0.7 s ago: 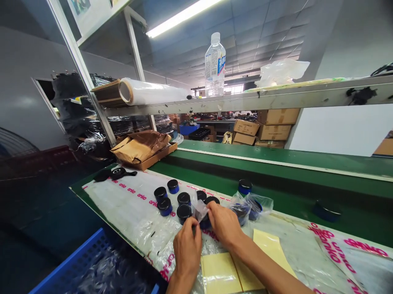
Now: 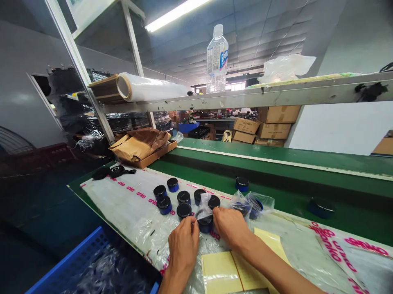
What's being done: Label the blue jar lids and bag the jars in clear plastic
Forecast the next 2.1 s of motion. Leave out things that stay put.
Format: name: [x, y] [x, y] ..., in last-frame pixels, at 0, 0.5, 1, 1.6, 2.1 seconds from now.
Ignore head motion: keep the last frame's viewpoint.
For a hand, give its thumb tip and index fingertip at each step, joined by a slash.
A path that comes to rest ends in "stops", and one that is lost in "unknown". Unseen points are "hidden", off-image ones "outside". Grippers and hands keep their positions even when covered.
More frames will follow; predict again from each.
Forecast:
small clear plastic bag: [204, 211] [205, 214] [205, 213] [204, 214] [212, 227]
blue jar with black lid: [206, 223] [206, 223] [206, 223] [206, 222] [215, 231]
left hand: [193, 223]/[196, 225] [196, 228]/[200, 232] [196, 228]/[201, 229] [198, 224]/[201, 228] [203, 213]/[204, 218]
right hand: [218, 215]/[217, 218] [222, 225]/[219, 227] [222, 221]/[216, 221] [217, 221]/[216, 224] [219, 224]/[216, 216]

